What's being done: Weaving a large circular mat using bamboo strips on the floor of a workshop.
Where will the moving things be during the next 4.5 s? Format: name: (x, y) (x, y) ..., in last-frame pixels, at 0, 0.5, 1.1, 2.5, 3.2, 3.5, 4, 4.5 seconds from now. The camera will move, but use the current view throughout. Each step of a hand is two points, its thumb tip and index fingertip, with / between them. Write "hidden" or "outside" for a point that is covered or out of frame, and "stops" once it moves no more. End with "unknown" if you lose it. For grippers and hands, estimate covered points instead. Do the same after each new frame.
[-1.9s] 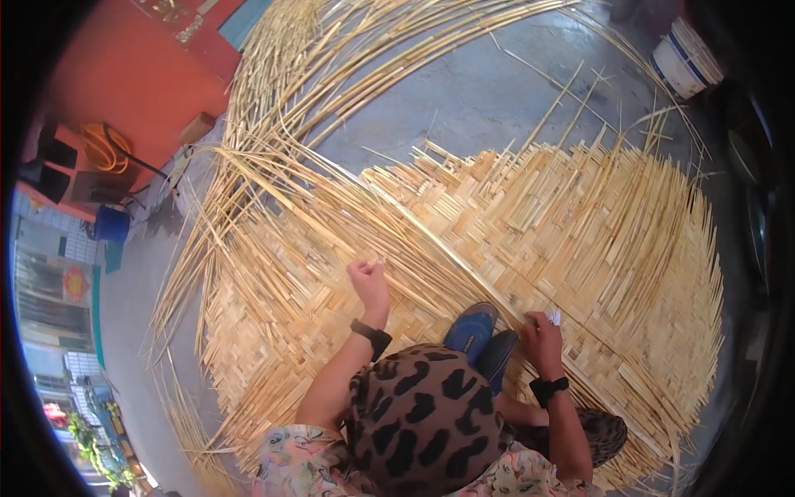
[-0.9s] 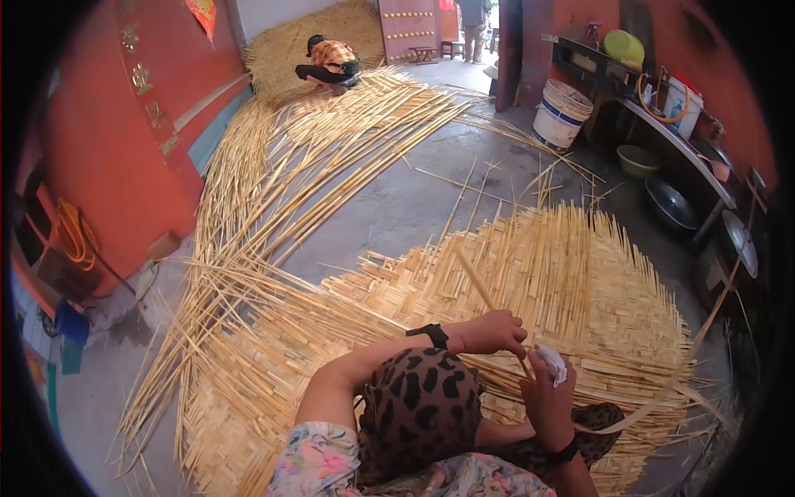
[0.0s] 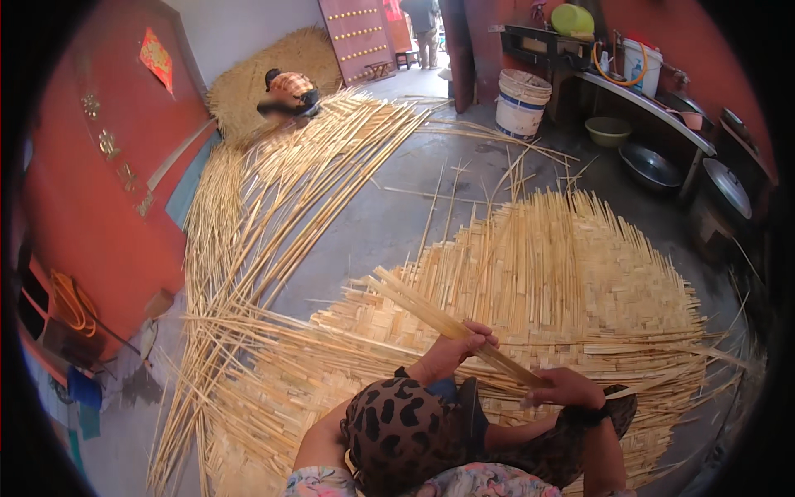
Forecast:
long flat bamboo strip: (491, 354) (554, 332) (633, 312) (594, 311) (612, 320) (598, 342) (589, 330) (564, 276)
left hand: (479, 338)/(486, 331) (421, 418)/(435, 404) (382, 429)/(399, 420) (155, 422)/(175, 386) unknown
right hand: (527, 396)/(524, 389) (595, 365)/(592, 356) (640, 371)/(635, 371) (632, 364)/(630, 357) (635, 372)/(634, 364) (626, 380)/(624, 365) (652, 335)/(643, 319) (577, 301)/(574, 292)

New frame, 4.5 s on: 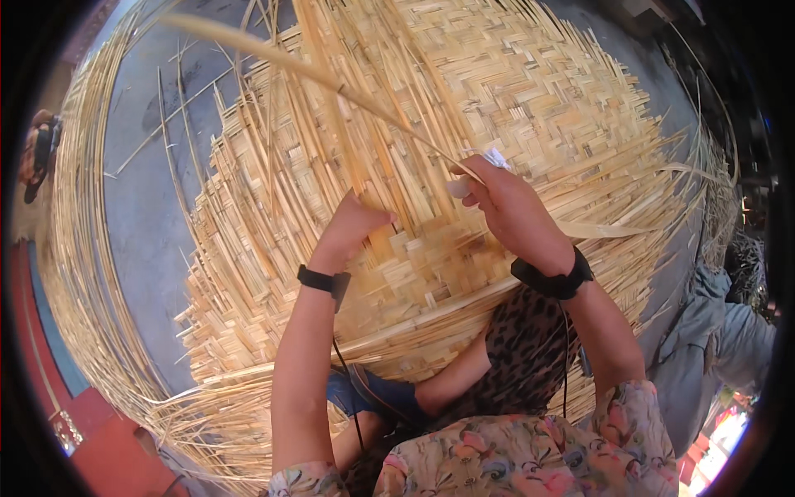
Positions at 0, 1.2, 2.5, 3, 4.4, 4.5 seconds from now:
long flat bamboo strip: (429, 144) (430, 196) (315, 259) (312, 274) (325, 284) (326, 288)
left hand: (397, 211)/(393, 191) (363, 156)/(349, 145) (247, 286)/(255, 275) (293, 266)/(294, 272) (307, 253)/(304, 243) (311, 251)/(309, 242)
right hand: (476, 190)/(465, 173) (398, 195)/(387, 182) (311, 212)/(317, 191) (103, 224)/(88, 174) (359, 265)/(354, 253) (360, 265)/(355, 253)

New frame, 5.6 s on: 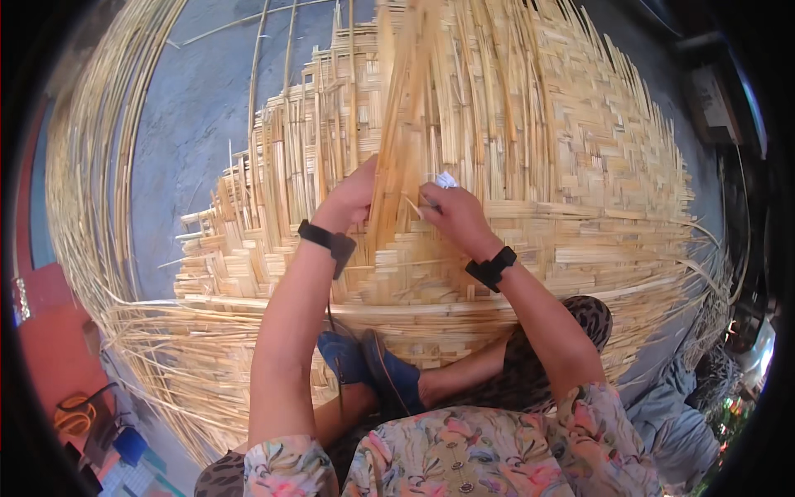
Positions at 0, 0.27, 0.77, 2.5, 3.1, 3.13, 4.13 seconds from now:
long flat bamboo strip: (411, 205) (404, 196) (328, 207) (196, 485) stops
left hand: (400, 162)/(409, 164) (381, 152)/(359, 118) (320, 202)/(320, 203) (216, 469)/(242, 469) (217, 486)/(245, 487) stops
right hand: (425, 204)/(428, 194) (421, 209)/(415, 197) (514, 189)/(514, 178) (586, 291)/(576, 279) (577, 290)/(567, 277) (578, 290)/(568, 277) unknown

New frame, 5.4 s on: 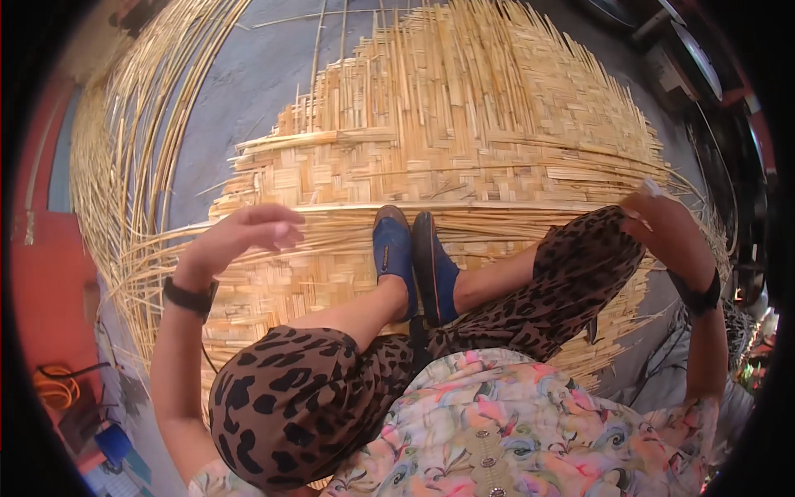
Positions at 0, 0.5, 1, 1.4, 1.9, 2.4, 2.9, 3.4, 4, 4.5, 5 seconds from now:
long flat bamboo strip: (366, 134) (353, 134) (354, 162) (362, 131) (372, 120) (328, 144) (317, 139) (328, 160) (323, 135) (332, 130) (291, 132)
left hand: (279, 234)/(291, 228) (316, 166)/(319, 158) (348, 128)/(351, 127) (360, 134)/(347, 124) (364, 138)/(364, 134) (334, 158)/(335, 152) (274, 156)/(276, 151) (311, 135)/(312, 130) (326, 124)/(324, 120) (324, 140)/(324, 129) (252, 163)/(253, 152)
right hand: (617, 228)/(615, 206) (375, 159)/(369, 146) (379, 165)/(377, 160) (383, 155)/(386, 153) (380, 155)/(382, 153) (411, 131)/(407, 126) (359, 151)/(357, 144) (349, 167)/(348, 160) (343, 150)/(344, 146) (344, 146)/(345, 140) (309, 132)/(305, 122)

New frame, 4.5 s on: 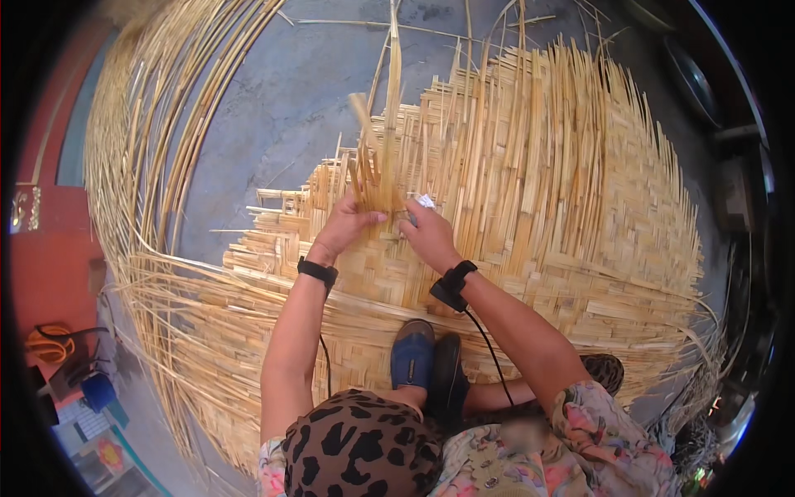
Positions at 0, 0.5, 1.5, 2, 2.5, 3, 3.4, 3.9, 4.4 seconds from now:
long flat bamboo strip: (395, 214) (348, 211) (349, 206) (340, 195) (393, 210) stops
left hand: (382, 213)/(385, 195) (292, 215)/(294, 199) (315, 204)/(315, 194) (284, 204)/(278, 198) (397, 243)/(362, 207) (393, 249)/(358, 217) unknown
right hand: (403, 222)/(407, 212) (366, 205)/(363, 187) (365, 200)/(364, 188) (418, 242)/(409, 214) (532, 369)/(530, 349) (604, 378)/(618, 364) (613, 368)/(622, 359) (615, 355)/(613, 353) (614, 355)/(615, 351)

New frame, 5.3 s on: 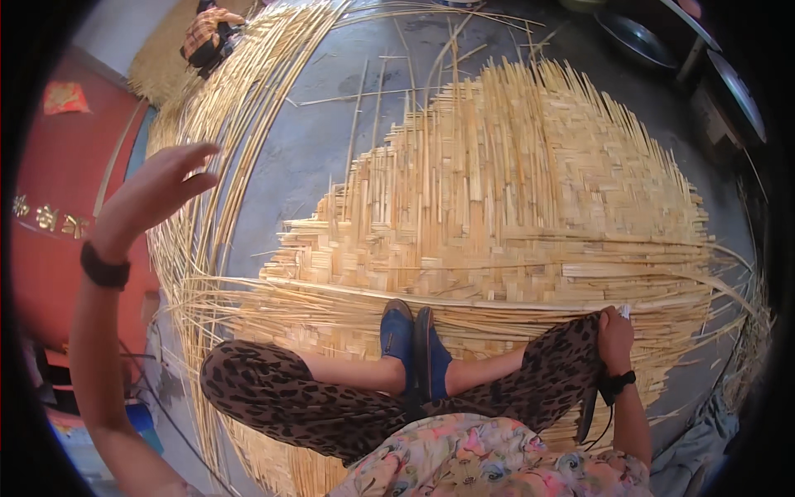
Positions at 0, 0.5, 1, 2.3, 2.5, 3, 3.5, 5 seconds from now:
long flat bamboo strip: (609, 239) (609, 239) (530, 89) (529, 110) (419, 135) (414, 148) (423, 135) (684, 252)
left hand: (210, 181)/(215, 149) (544, 234)/(546, 217) (461, 175)/(482, 182) (539, 212)/(538, 199) (535, 200)/(541, 215) (525, 193)/(537, 212) (534, 190)/(541, 208) (530, 251)/(519, 233)
right hand: (605, 313)/(604, 315) (600, 315)/(605, 308) (568, 271)/(568, 253) (551, 196)/(545, 191) (566, 194)/(560, 193) (546, 213)/(552, 212) (545, 217)/(549, 212) (672, 302)/(668, 303)

